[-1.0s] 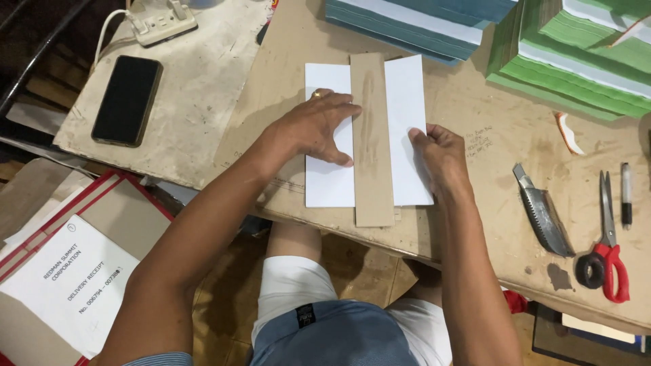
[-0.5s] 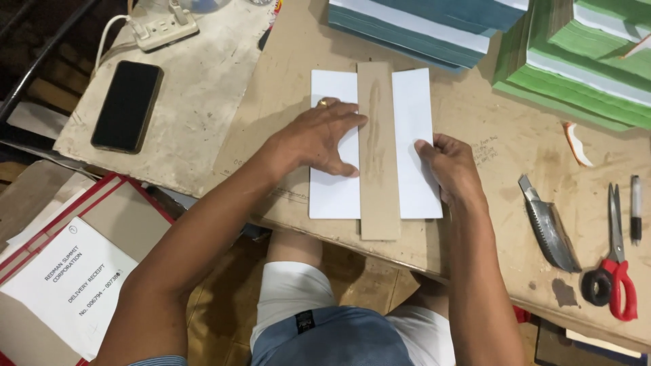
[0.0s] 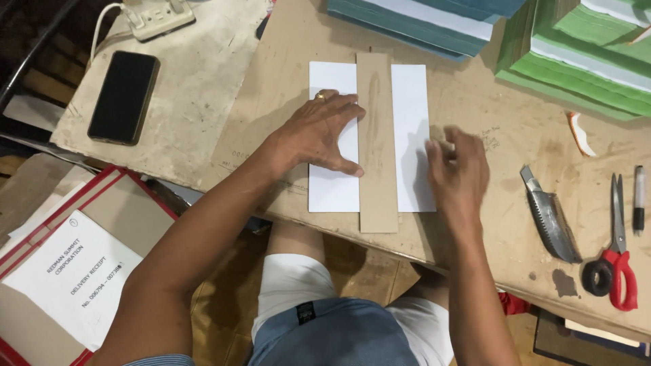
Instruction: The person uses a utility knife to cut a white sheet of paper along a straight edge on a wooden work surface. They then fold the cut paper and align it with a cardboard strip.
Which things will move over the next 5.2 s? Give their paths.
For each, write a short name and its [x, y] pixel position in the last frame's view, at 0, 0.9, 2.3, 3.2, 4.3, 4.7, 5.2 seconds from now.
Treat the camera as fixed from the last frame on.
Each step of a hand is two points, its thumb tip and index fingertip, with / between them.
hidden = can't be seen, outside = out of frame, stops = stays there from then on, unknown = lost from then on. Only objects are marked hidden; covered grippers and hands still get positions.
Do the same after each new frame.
left hand: [358, 179]/[360, 115] [353, 177]/[360, 114] [356, 189]/[370, 114] [367, 189]/[374, 117] stops
right hand: [431, 146]/[440, 138] [377, 230]/[379, 216] [464, 265]/[469, 256] [352, 229]/[383, 222] [354, 226]/[382, 218] [355, 226]/[381, 215] [353, 229]/[380, 221]

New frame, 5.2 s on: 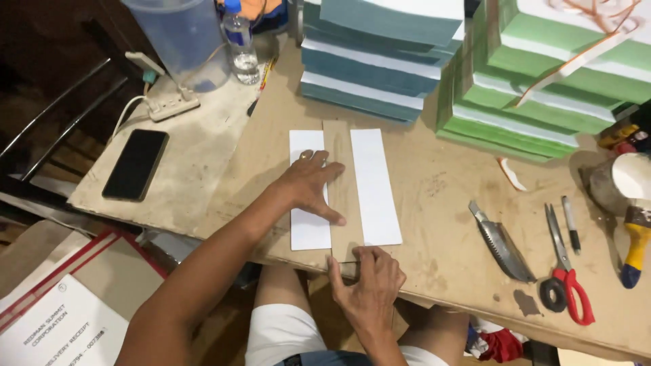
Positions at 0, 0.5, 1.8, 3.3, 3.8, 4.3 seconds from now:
right hand: [332, 262]/[355, 252] [334, 261]/[356, 253] [338, 270]/[361, 267] [341, 274]/[352, 263] [492, 275]/[498, 261] [509, 236]/[512, 220]

